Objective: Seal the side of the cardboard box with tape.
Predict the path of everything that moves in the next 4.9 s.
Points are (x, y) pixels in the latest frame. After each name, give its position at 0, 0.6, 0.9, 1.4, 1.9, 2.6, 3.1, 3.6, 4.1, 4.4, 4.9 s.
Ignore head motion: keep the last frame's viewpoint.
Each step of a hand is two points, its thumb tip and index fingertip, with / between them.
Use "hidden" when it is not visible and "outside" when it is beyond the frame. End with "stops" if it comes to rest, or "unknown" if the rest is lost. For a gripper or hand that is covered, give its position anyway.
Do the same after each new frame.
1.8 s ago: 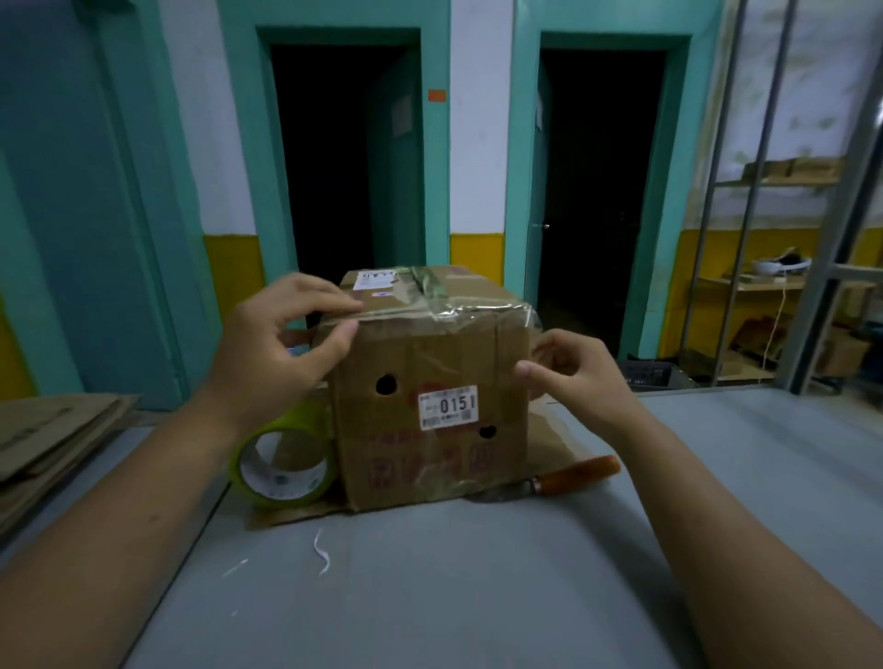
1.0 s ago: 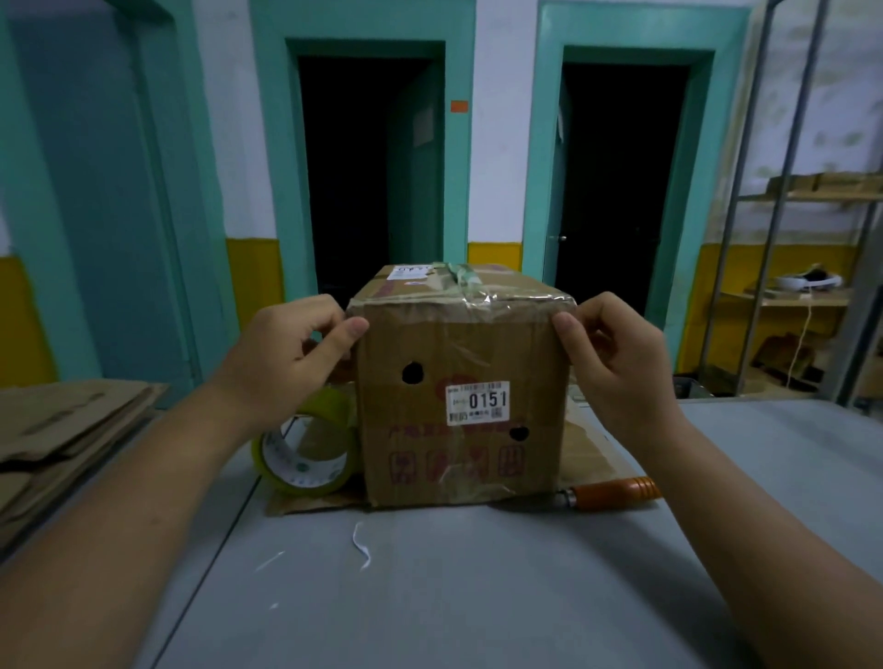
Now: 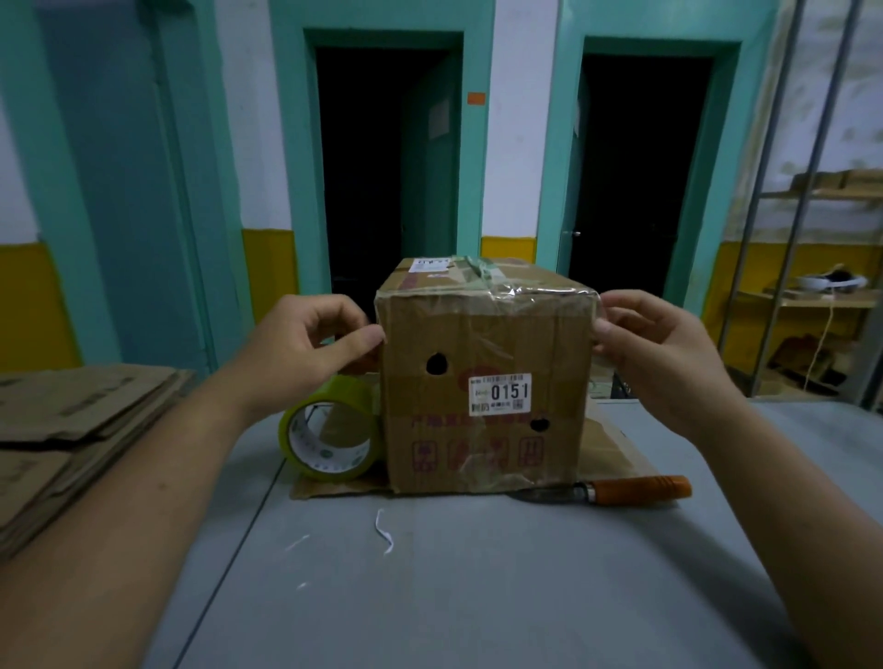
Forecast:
brown cardboard box: (487, 379) (485, 380) (482, 379) (478, 380) (477, 377) (476, 377) (478, 378) (478, 377) (479, 377) (479, 378) (512, 376)
yellow-green tape roll: (333, 430) (333, 430) (333, 430) (333, 430) (333, 430) (333, 430) (333, 430) (333, 430) (333, 430) (333, 430) (335, 397)
left hand: (382, 328)/(375, 344) (392, 324)/(373, 329) (391, 319)/(378, 293) (387, 320)/(398, 283) (389, 316)/(398, 285) (431, 297)/(397, 292) (434, 292)/(403, 288) (402, 297)/(391, 269) (382, 298)/(389, 267) (379, 331)/(378, 296) (306, 373)/(360, 355)
right hand: (600, 332)/(588, 312) (599, 339)/(593, 311) (585, 334)/(591, 279) (579, 342)/(584, 281) (582, 329)/(580, 282) (575, 313)/(576, 290) (583, 302)/(579, 293) (579, 314)/(576, 285) (577, 318)/(574, 283) (546, 359)/(596, 259) (589, 362)/(612, 271)

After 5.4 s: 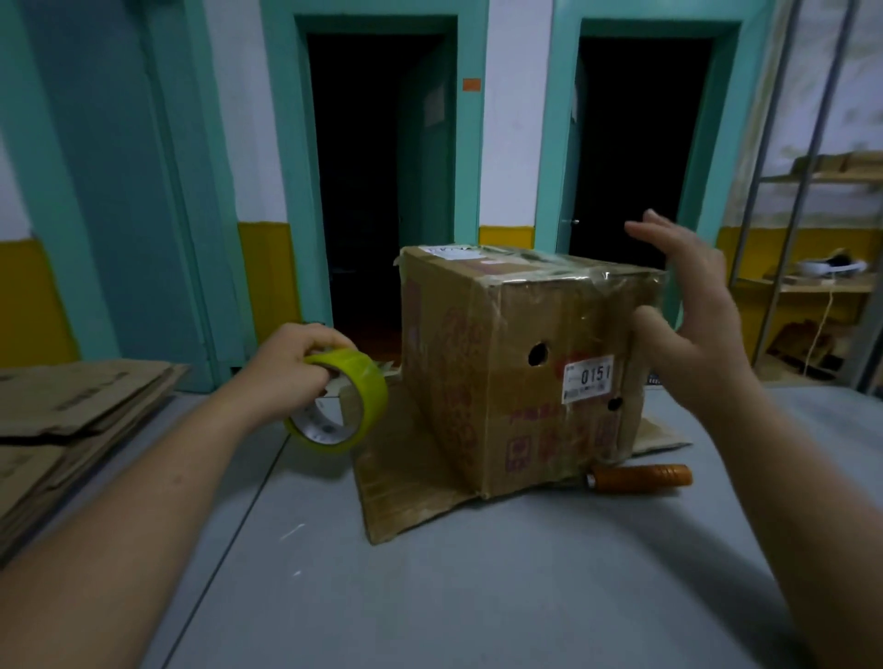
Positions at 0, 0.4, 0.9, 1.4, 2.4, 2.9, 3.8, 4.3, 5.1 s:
brown cardboard box: (517, 372) (507, 370) (513, 377) (526, 370) (352, 421) (354, 418) (412, 392) (394, 387) (387, 365)
yellow-green tape roll: (335, 400) (328, 395) (352, 409) (339, 398) outside outside (129, 637) outside outside
left hand: (323, 374)/(362, 362) (321, 368)/(353, 357) (338, 383)/(386, 372) (339, 371)/(382, 351) (122, 404)/(175, 370) (139, 420)/(203, 381) (248, 476)/(341, 432) (235, 465)/(330, 420) (321, 469)/(359, 469)
right hand: (625, 305)/(625, 228) (470, 354)/(507, 271) (636, 329)/(629, 276) (608, 290)/(623, 259) (396, 339)/(395, 267) (431, 313)/(448, 295) (426, 332)/(431, 286) (438, 374)/(432, 270) (376, 525)/(347, 457)

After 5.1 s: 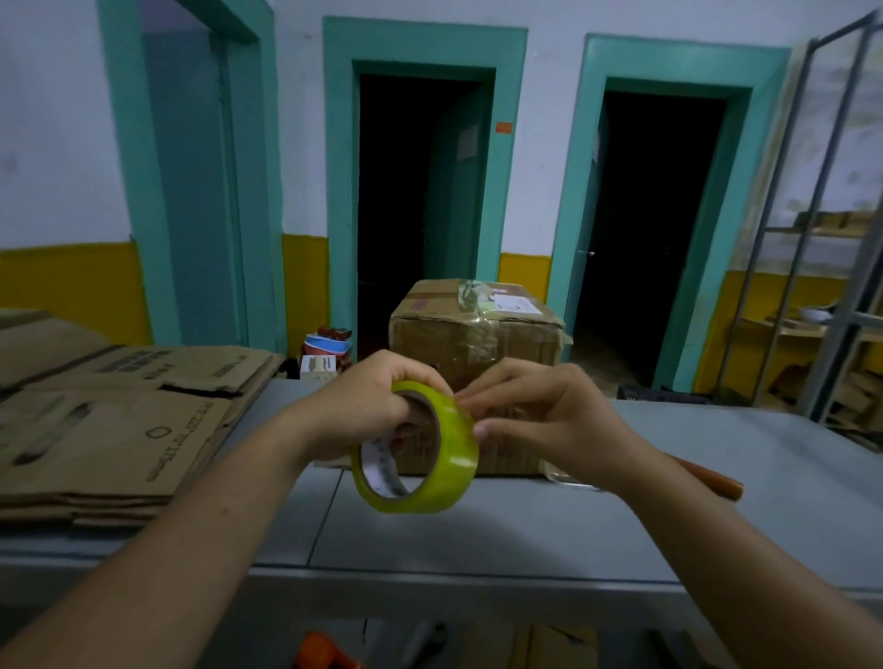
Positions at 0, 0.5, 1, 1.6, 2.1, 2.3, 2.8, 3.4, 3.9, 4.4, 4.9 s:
brown cardboard box: (476, 352) (476, 352) (476, 352) (479, 384) (486, 383) (485, 384) (495, 382) stops
yellow-green tape roll: (414, 448) (409, 480) (387, 478) (373, 447) (400, 439) (402, 440) (415, 439) (416, 435) (426, 409) (430, 446) (431, 418)
left hand: (431, 413)/(455, 413) (436, 456)/(455, 463) (405, 445)/(435, 436) (395, 412)/(410, 402) (428, 406)/(436, 394) (430, 408)/(439, 396) (441, 407)/(453, 398) (442, 404)/(453, 396) (452, 379)/(461, 379) (467, 412)/(475, 418) (437, 393)/(453, 389)
right hand: (477, 430)/(460, 399) (482, 422)/(478, 424) (470, 364)/(448, 370) (444, 357)/(432, 311) (475, 328)/(478, 319) (480, 325)/(477, 313) (504, 335)/(507, 315) (484, 324)/(494, 320) (499, 349)/(484, 317) (514, 340)/(506, 343) (543, 335)/(534, 325)

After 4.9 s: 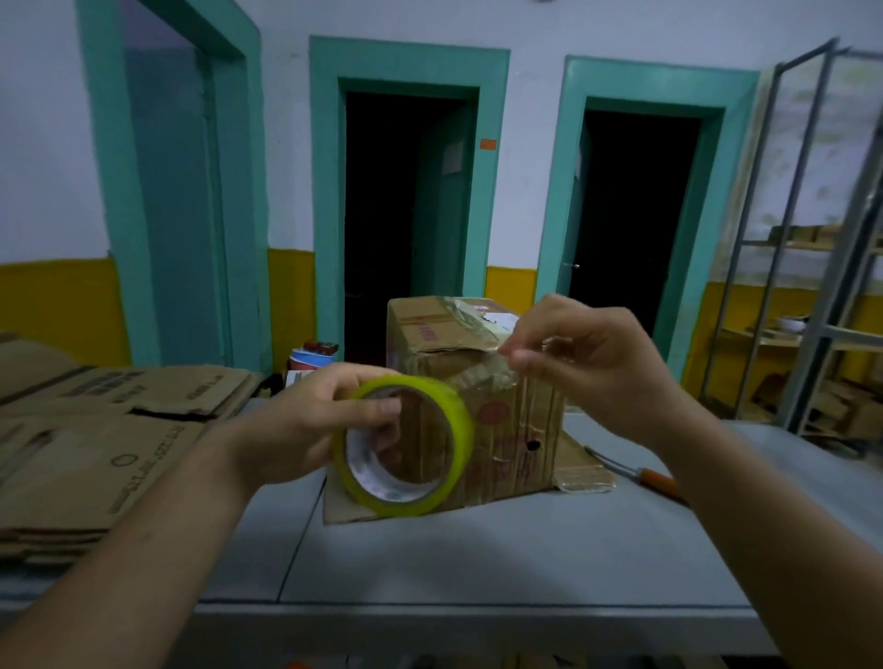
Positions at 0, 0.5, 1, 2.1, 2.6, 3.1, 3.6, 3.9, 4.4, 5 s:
yellow-green tape roll: (403, 444) (403, 411) (426, 399) (334, 361) (365, 411) (366, 414) (365, 417) (371, 421) (345, 410) (336, 409)
curved knife with orange handle: (646, 479) (646, 479) (646, 479) (646, 479) (646, 479) (646, 479) (646, 479) (634, 472) (465, 394) (411, 391)
left hand: (408, 419)/(427, 413) (427, 434)/(436, 378) (450, 439)/(452, 379) (386, 320)/(331, 333) (405, 367)/(361, 388) (406, 360)/(362, 387) (402, 350)/(402, 317) (404, 348)/(438, 333) (379, 356)/(434, 327) (374, 357)/(432, 335)
right hand: (515, 358)/(506, 347) (534, 415)/(503, 396) (520, 373)/(517, 349) (590, 329)/(583, 336) (575, 353)/(567, 363) (579, 374)/(579, 356) (602, 445)/(603, 430) (642, 473)/(658, 481) (470, 413)/(460, 425) (410, 397)/(421, 440)

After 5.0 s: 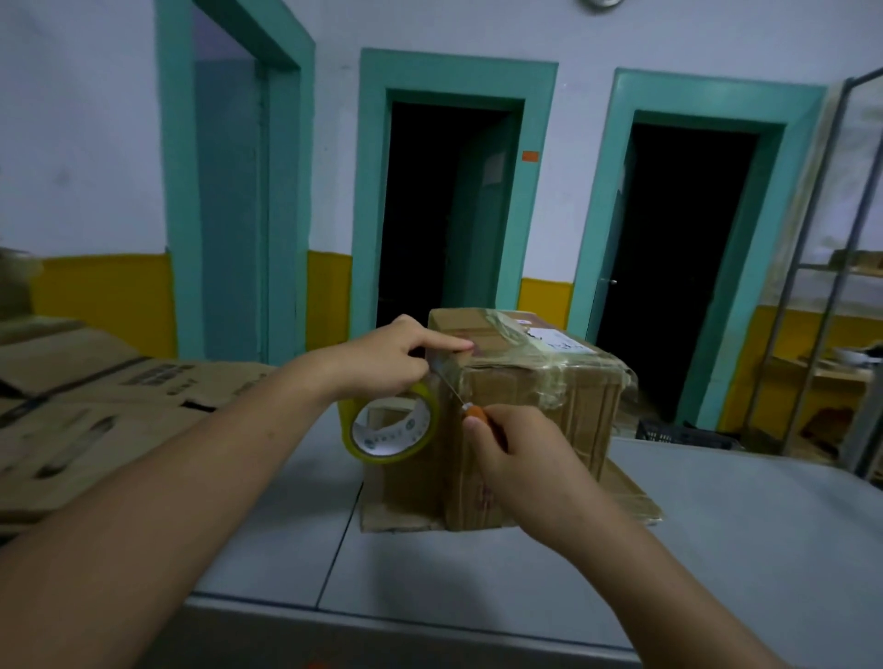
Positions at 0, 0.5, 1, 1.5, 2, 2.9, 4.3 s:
brown cardboard box: (521, 403) (521, 403) (521, 403) (521, 403) (521, 422) (526, 423) (528, 429)
yellow-green tape roll: (389, 421) (389, 412) (383, 398) (381, 407) (359, 426) (326, 456) (326, 456)
curved knife with orange handle: (469, 408) (460, 391) (456, 468) (453, 537) (465, 540) stops
left hand: (423, 368)/(482, 349) (421, 355)/(480, 346) (424, 343)/(483, 343) (419, 352)/(477, 340) (373, 407)/(409, 338) (502, 407)/(453, 336) (556, 330)/(542, 330)
right hand: (461, 412)/(471, 458) (462, 391)/(471, 429) (481, 411)/(485, 443) (458, 556)/(482, 542) (527, 334)/(542, 375) (558, 367)/(536, 362) (617, 346)/(600, 333)

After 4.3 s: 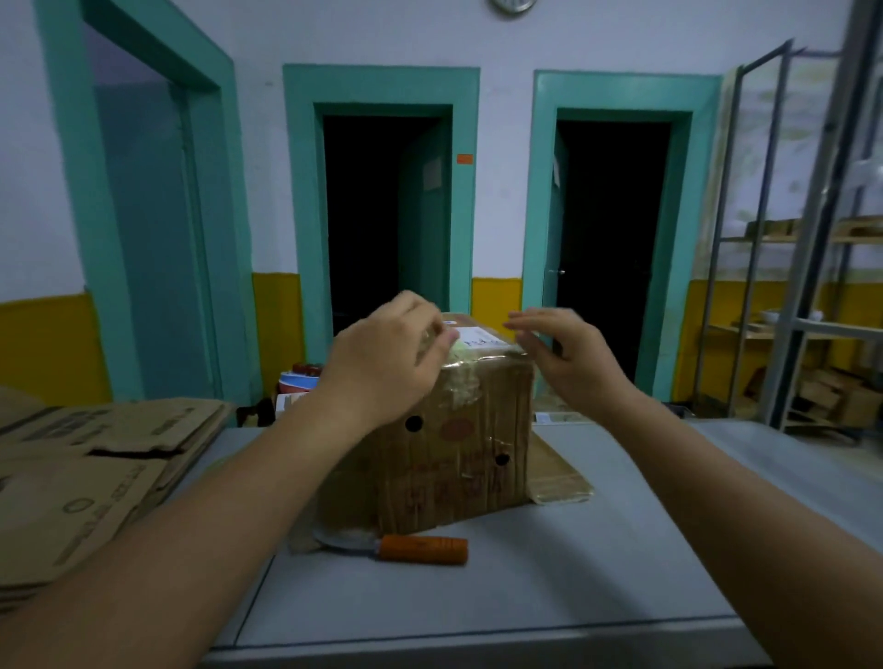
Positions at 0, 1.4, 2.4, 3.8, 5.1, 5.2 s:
brown cardboard box: (448, 428) (454, 415) (442, 413) (442, 399) (442, 353) (439, 338)
left hand: (453, 328)/(446, 330) (392, 349)/(404, 331) (388, 378)/(357, 334) (390, 385)/(370, 338) (367, 337)/(370, 335) (370, 336)/(367, 323)
right hand: (521, 336)/(506, 325) (539, 367)/(534, 346) (474, 414)/(534, 363) (514, 415)/(523, 362) (531, 339)/(537, 316) (532, 326)/(535, 321)

